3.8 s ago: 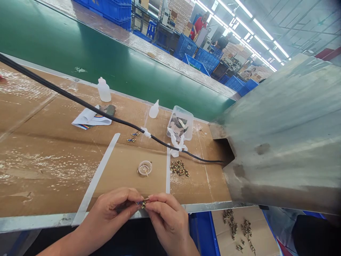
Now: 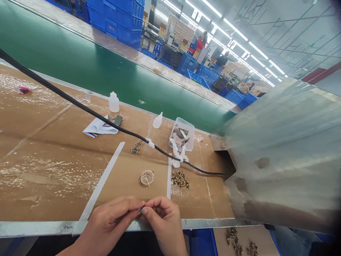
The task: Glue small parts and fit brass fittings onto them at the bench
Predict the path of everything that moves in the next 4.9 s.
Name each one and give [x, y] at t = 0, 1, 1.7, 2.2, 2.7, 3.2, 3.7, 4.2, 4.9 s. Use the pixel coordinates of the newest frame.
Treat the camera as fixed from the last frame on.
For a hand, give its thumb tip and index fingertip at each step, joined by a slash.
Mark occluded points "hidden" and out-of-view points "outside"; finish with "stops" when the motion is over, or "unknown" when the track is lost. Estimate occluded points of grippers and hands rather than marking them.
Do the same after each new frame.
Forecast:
wooden toothpick: [147, 181] [147, 181] [149, 179] [145, 188] [140, 190] [143, 189] [151, 177] [144, 186] [141, 189]
small blue part: [142, 209] [133, 191] [133, 188] [133, 189] [131, 189] stops
left hand: [139, 210]/[147, 207] [132, 198]/[136, 192] [133, 192]/[134, 188] [130, 193]/[133, 189] [133, 193]/[136, 189] [131, 193]/[136, 190] [132, 189]/[137, 191] [132, 192]/[135, 193] [133, 193]/[135, 191]
right hand: [143, 209]/[145, 211] [154, 192]/[154, 185] [157, 183]/[153, 181] [158, 190]/[154, 193] [151, 195]/[146, 196] [157, 190]/[153, 193] [158, 180]/[154, 181] [157, 181]/[155, 186] [155, 187]/[152, 192]

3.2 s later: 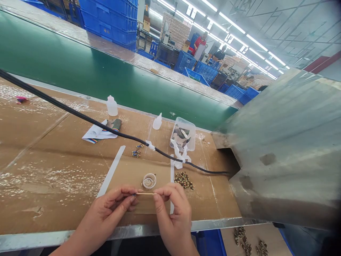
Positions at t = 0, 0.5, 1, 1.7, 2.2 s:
wooden toothpick: [145, 193] [153, 181] [147, 191] [143, 194] [139, 203]
right hand: [160, 195]/[155, 197] [161, 183]/[156, 184] [159, 185]/[157, 190] [158, 191]/[155, 196] [150, 210]/[145, 216]

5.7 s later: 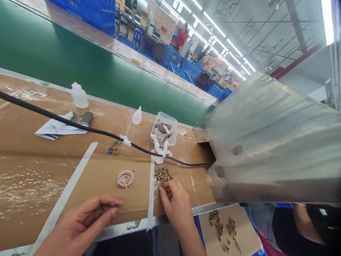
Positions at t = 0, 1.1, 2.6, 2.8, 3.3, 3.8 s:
small blue part: [117, 206] [119, 209] [119, 213] [120, 214] [123, 219] [123, 217]
brass fitting: hidden [150, 198] [122, 211] [124, 211] [125, 217] [126, 214]
left hand: [116, 209]/[116, 204] [116, 214]/[120, 209] [115, 216]/[123, 215] [115, 218]/[123, 215] [113, 223]/[123, 223] [118, 216]/[122, 223]
right hand: [163, 189]/[163, 191] [153, 198]/[151, 196] [126, 214]/[123, 216] [126, 214]/[126, 215] [130, 220]/[127, 225] [127, 217]/[128, 218]

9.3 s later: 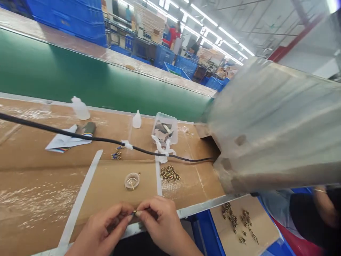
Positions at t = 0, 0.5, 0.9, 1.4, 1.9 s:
left hand: [131, 216]/[131, 218] [131, 215]/[132, 222] [132, 215]/[134, 221] [134, 209]/[134, 227] [135, 210]/[133, 230]

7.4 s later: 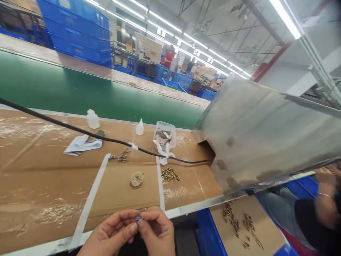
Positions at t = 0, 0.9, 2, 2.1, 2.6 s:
wooden toothpick: [137, 182] [137, 182] [138, 181] [140, 180] [133, 187]
small blue part: [139, 219] [128, 207] [125, 190] stops
left hand: [138, 225]/[138, 216] [125, 209]/[126, 207] [127, 192]/[126, 190] stops
right hand: [140, 221]/[141, 220] [134, 210]/[131, 210] [145, 181]/[142, 182] [148, 179]/[144, 182] [145, 184]/[141, 189]

